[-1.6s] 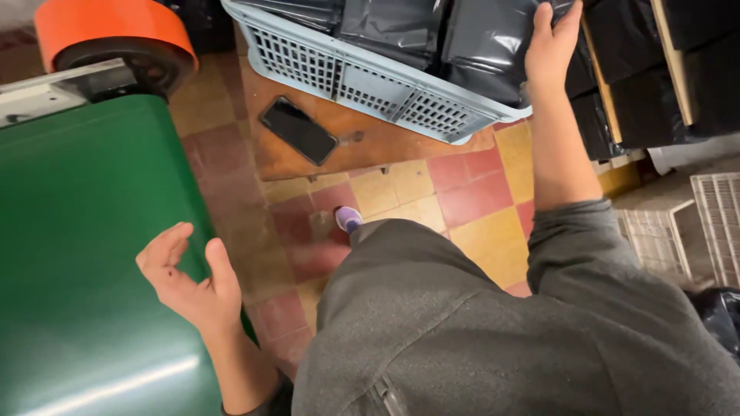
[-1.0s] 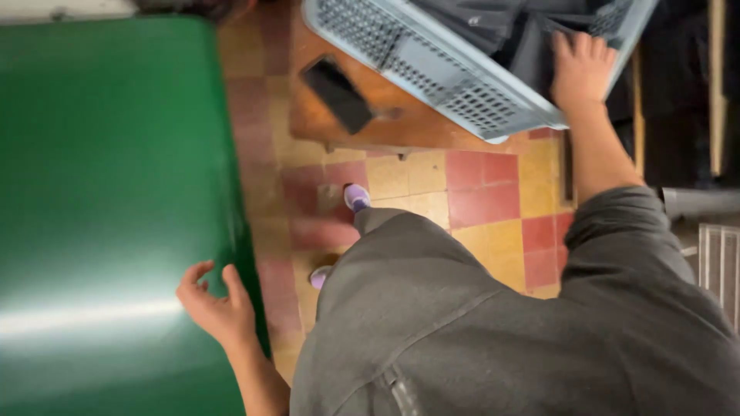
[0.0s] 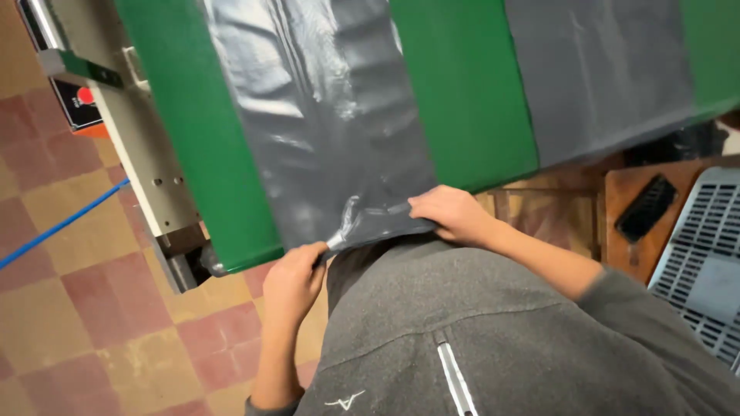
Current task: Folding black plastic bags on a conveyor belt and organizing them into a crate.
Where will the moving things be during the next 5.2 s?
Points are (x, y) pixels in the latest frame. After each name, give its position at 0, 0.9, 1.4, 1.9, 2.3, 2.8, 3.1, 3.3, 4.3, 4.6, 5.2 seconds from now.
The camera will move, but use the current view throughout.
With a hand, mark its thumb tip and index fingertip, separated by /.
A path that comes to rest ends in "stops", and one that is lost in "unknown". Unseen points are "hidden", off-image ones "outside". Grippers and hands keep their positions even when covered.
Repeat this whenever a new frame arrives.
black plastic bag: (330, 116) (336, 74) (317, 104) (333, 109) (378, 127) (395, 107) (389, 110) stops
black plastic bag: (601, 72) (601, 72) (601, 72) (601, 72) (601, 72) (601, 72) (601, 72) (615, 40) (560, 8) (573, 7) (590, 34)
left hand: (313, 262)/(317, 244) (249, 9)/outside (190, 94)/(258, 86) (293, 179)/(286, 168) (343, 110)/(349, 133) (367, 92)/(345, 99) (496, 167)/(517, 129) (559, 178)/(593, 163) outside outside (478, 18)/(501, 26)
right hand: (432, 222)/(414, 213) outside (381, 97)/(374, 90) (395, 143)/(383, 130) (377, 175)/(365, 161) (437, 147)/(423, 146) (524, 191)/(520, 185) (575, 188)/(575, 169) outside outside (668, 54)/(673, 39)

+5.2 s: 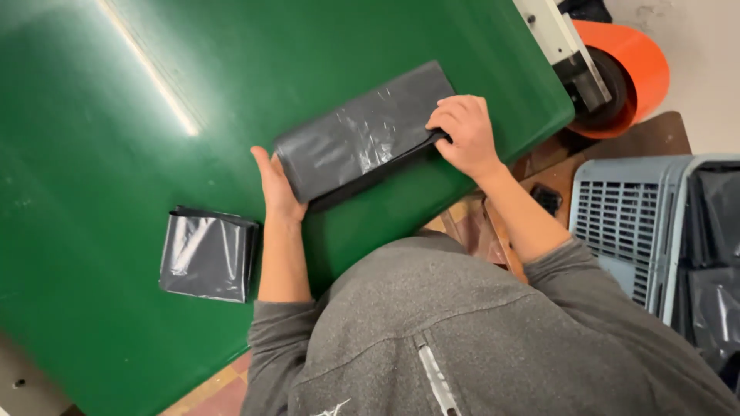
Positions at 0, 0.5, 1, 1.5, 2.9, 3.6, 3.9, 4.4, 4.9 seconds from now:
black plastic bag: (208, 255) (208, 255) (208, 255) (208, 255) (242, 300) outside (708, 414) hidden hidden
black plastic bag: (364, 135) (383, 145) (411, 143) (431, 157) (245, 299) outside outside (691, 394) outside
left hand: (256, 151)/(297, 134) (342, 210)/(338, 206) (372, 123)/(366, 152) (389, 156)/(381, 155) (226, 280)/(217, 264) outside (682, 413)/outside (639, 381)/(688, 399) outside
right hand: (440, 134)/(433, 126) (416, 186)/(401, 168) (433, 168)/(423, 158) (442, 167)/(441, 155) (250, 288)/(259, 225) outside outside outside outside

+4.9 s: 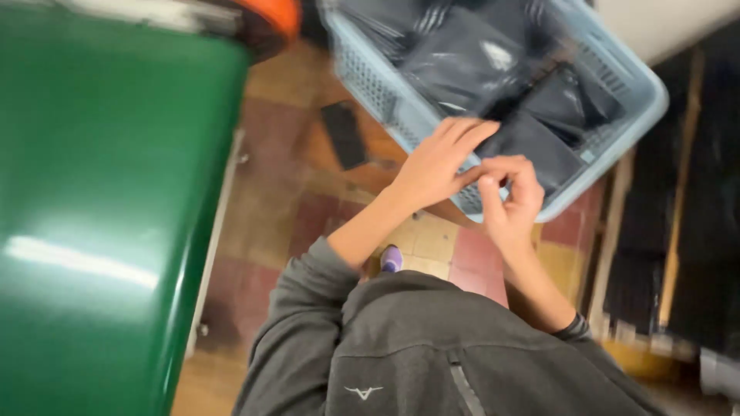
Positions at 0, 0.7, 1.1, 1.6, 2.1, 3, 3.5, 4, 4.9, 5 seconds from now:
black plastic bag: hidden outside (59, 214) outside (57, 167) (38, 182) (30, 193) (106, 183) (115, 159) (117, 164)
left hand: (479, 177)/(492, 133) (191, 311)/(140, 296) (177, 254)/(163, 246) (30, 267)/(30, 255) outside (7, 257)/(60, 213) (71, 252)/(26, 249) (93, 196)/(116, 204) (89, 212)/(80, 211) (81, 247)/(69, 248)
right hand: (487, 173)/(490, 164) (233, 205)/(233, 201) (231, 177)/(236, 171) (173, 121)/(146, 108) (56, 97)/(49, 78) (78, 127)/(62, 128) (124, 170)/(105, 168) (171, 212)/(155, 212) (122, 201)/(88, 188) (122, 200)/(87, 186)

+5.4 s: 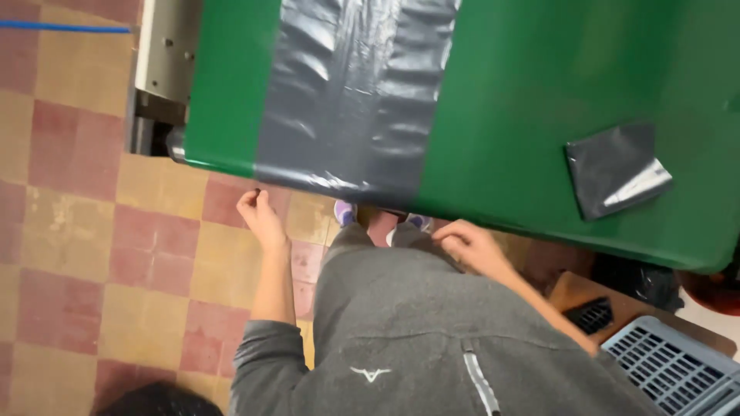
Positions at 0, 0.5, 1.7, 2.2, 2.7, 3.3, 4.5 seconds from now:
black plastic bag: (353, 92) (338, 125) (362, 42) (342, 76) (343, 79) (379, 107) (621, 170)
left hand: (267, 190)/(262, 192) (244, 211)/(241, 216) (341, 6)/outside outside/(295, 19) (278, 95)/(277, 85) (353, 65)/(356, 96) (639, 144)/(625, 135)
right hand: (449, 237)/(444, 231) (395, 244)/(399, 228) outside (395, 105)/(390, 95) (385, 134)/(377, 118) (389, 145)/(384, 144) (651, 206)/(691, 212)

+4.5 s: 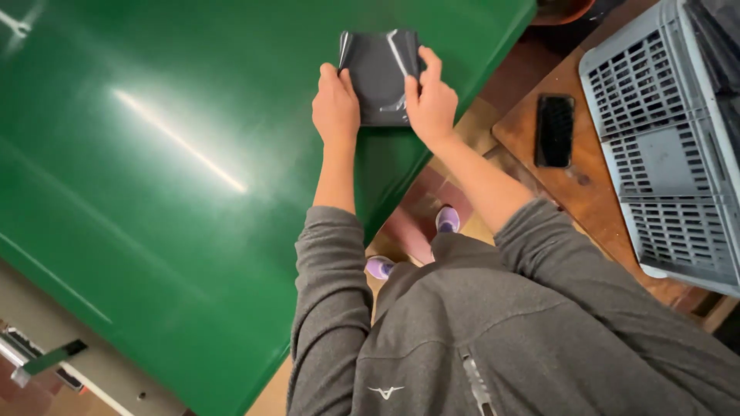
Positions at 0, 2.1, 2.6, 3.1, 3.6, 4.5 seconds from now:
black plastic bag: hidden (85, 112) (85, 112) (218, 349) (264, 287) (214, 253)
left hand: (346, 71)/(337, 77) (407, 222)/(378, 202) (308, 342)/(260, 339) outside/(268, 415) (173, 297)/(165, 295) (136, 283)/(128, 279)

